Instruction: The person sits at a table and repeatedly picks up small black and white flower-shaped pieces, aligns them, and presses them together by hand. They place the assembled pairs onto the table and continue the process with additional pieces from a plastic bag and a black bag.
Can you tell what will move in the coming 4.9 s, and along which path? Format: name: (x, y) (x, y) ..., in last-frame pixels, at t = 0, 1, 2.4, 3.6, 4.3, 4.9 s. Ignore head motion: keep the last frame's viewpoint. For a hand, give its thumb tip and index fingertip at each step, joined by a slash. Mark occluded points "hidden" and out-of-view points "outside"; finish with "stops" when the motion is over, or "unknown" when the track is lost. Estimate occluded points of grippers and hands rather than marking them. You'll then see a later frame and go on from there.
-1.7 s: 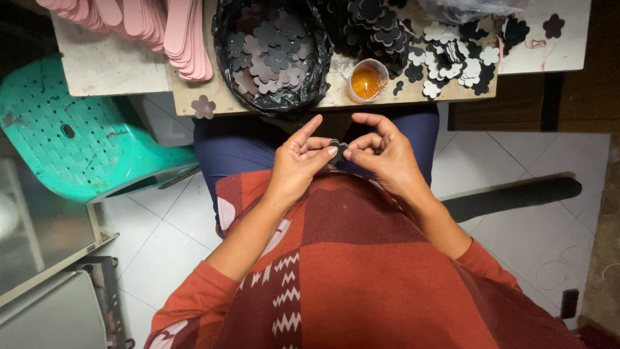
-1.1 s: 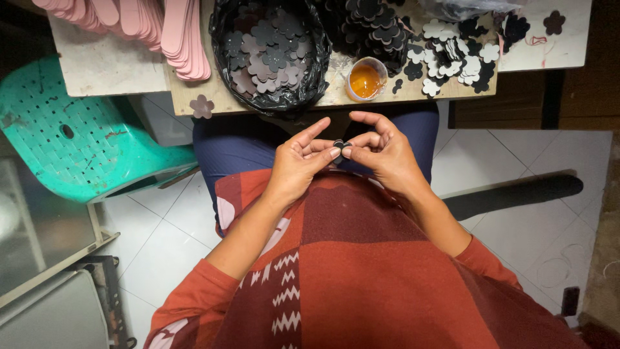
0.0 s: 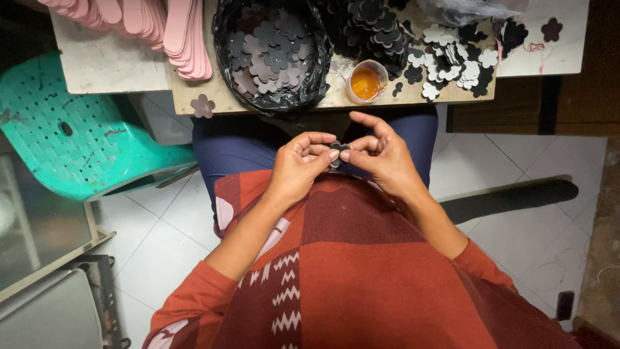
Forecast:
layered black flower piece: (338, 152) (341, 157) (337, 156) (355, 51) hidden hidden
left hand: (334, 152)/(333, 138) (332, 157)/(337, 153) (332, 152)/(332, 133) (318, 139)/(311, 115) (313, 138)/(313, 123) (308, 148)/(308, 132)
right hand: (347, 155)/(355, 117) (352, 160)/(383, 144) (345, 149)/(361, 108) (362, 62)/(390, 9) (437, 68)/(471, 22) (438, 49)/outside

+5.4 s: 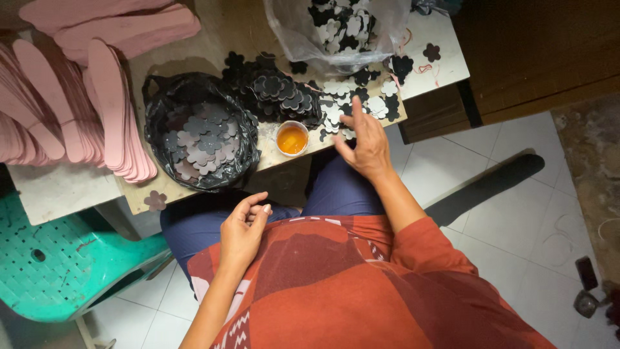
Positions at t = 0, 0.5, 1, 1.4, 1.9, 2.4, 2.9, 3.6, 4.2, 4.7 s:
black and white flower cutout: hidden hidden (357, 143) (310, 178) (285, 191) (279, 194) (278, 188) (286, 182) stops
left hand: (267, 208)/(264, 195) (268, 208)/(266, 195) (288, 198)/(287, 183) (297, 184)/(297, 169) (280, 189)/(276, 175) (274, 191)/(275, 180) (271, 189)/(270, 174) (276, 186)/(273, 164) stops
right hand: (328, 126)/(354, 80) (326, 118)/(352, 64) (374, 136)/(351, 114) (320, 191)/(340, 129) (297, 155)/(299, 130) (283, 152)/(292, 129) (295, 158)/(309, 141) (299, 190)/(286, 183) (301, 189)/(290, 182) (309, 178)/(312, 145)

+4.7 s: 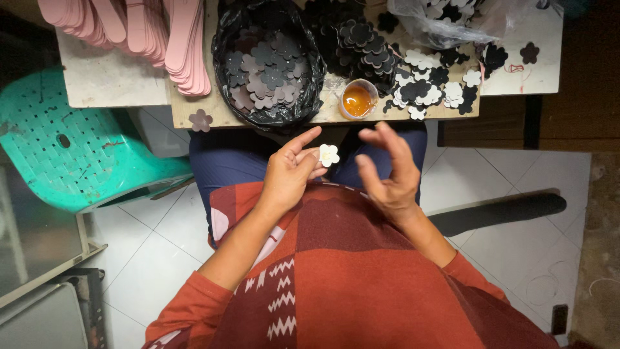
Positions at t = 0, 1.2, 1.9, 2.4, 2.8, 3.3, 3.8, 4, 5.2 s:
black and white flower cutout: (328, 155) (332, 142) (329, 142) (330, 135) (327, 138) (321, 148) (314, 140) (312, 138) (309, 143)
brown flower cutout: hidden hidden (227, 64) (267, 92) (290, 124) (306, 149) (309, 140) (309, 138) (308, 143)
left hand: (317, 152)/(319, 129) (237, 59)/(234, 48) (231, 57)/(224, 67) (263, 85)/(265, 84) (286, 114)/(290, 109) (286, 127)/(313, 129) (286, 124)/(310, 119) (286, 125)/(309, 118) (289, 130)/(310, 124)
right hand: (360, 155)/(381, 123) (345, 148)/(358, 112) (342, 147)/(355, 111) (343, 140)/(357, 103) (340, 144)/(353, 103) (337, 148)/(346, 101) (328, 142)/(345, 96) (327, 140)/(348, 96) (322, 144)/(340, 98)

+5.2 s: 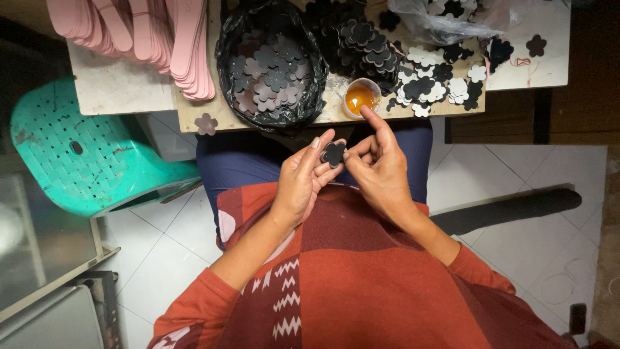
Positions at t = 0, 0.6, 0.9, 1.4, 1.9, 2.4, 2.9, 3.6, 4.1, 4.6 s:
black and white flower cutout: (333, 154) (332, 154) (328, 152) (326, 153) (325, 152) (327, 151) (325, 151) (330, 159) (330, 153) (332, 57)
brown flower cutout: (332, 154) (331, 154) (328, 152) (326, 153) (325, 152) (327, 151) (325, 151) (330, 160) (330, 154) (332, 57)
left hand: (313, 142)/(332, 134) (329, 153)/(329, 130) (328, 153)/(328, 130) (324, 154)/(320, 134) (323, 153)/(320, 132) (301, 137)/(302, 127) (319, 149)/(315, 129) (329, 159)/(326, 135) (333, 159)/(328, 132) (322, 151)/(318, 128)
right hand: (347, 155)/(365, 110) (348, 156)/(369, 111) (341, 159)/(357, 115) (337, 158)/(353, 114) (336, 156)/(352, 112) (336, 153)/(349, 113) (349, 141)/(353, 115) (336, 149)/(347, 113) (339, 143)/(352, 106) (341, 54)/(366, 9)

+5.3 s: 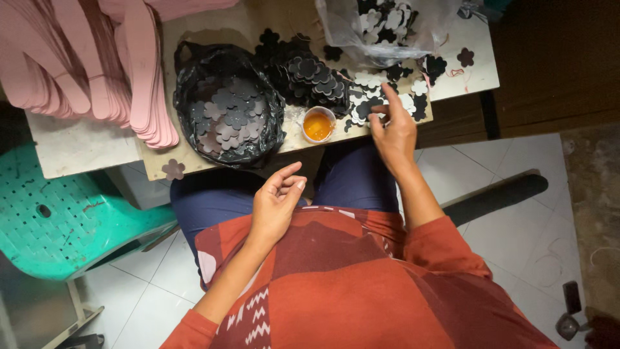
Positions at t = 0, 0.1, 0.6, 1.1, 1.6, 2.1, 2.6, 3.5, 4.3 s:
black and white flower cutout: hidden (366, 109) (373, 105) (309, 176) (306, 179) (301, 169) (304, 172) (304, 175) (311, 173)
left hand: (301, 184)/(298, 165) (298, 184)/(295, 165) (300, 185)/(298, 166) (313, 180)/(310, 164) (298, 174)/(295, 155) (294, 170)/(285, 148) (294, 173)/(290, 150) (292, 174)/(289, 152) (259, 152)/(253, 134)
right hand: (365, 105)/(382, 64) (358, 110)/(380, 61) (364, 103)/(389, 60) (320, 170)/(324, 131) (315, 183)/(324, 142) (328, 175)/(316, 168) (317, 181)/(306, 171) (353, 155)/(342, 138) (325, 173)/(322, 147)

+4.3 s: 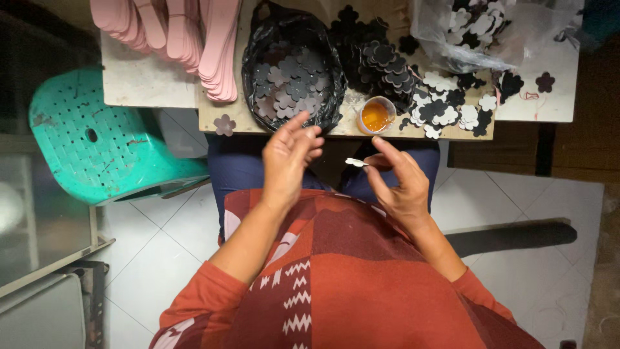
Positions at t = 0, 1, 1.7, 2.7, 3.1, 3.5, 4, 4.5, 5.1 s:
black and white flower cutout: (356, 162) (354, 159) (359, 157) (352, 152) (354, 158) (357, 159) (356, 163) (351, 175) (347, 182)
brown flower cutout: hidden hidden hidden (296, 112) (325, 129) (335, 158) (339, 165) (344, 174) (344, 181)
left hand: (308, 128)/(305, 109) (278, 64)/(273, 65) (282, 65)/(278, 69) (306, 94)/(306, 97) (331, 130)/(333, 127) (337, 141)/(336, 143) (339, 152)/(345, 146) (333, 152)/(345, 148) (336, 158)/(346, 152)
right hand: (369, 165)/(376, 138) (365, 166)/(375, 135) (370, 165)/(381, 135) (365, 162)/(377, 130) (366, 164)/(377, 133) (371, 165)/(383, 134) (371, 166)/(381, 135) (367, 175)/(372, 140) (362, 180)/(366, 142)

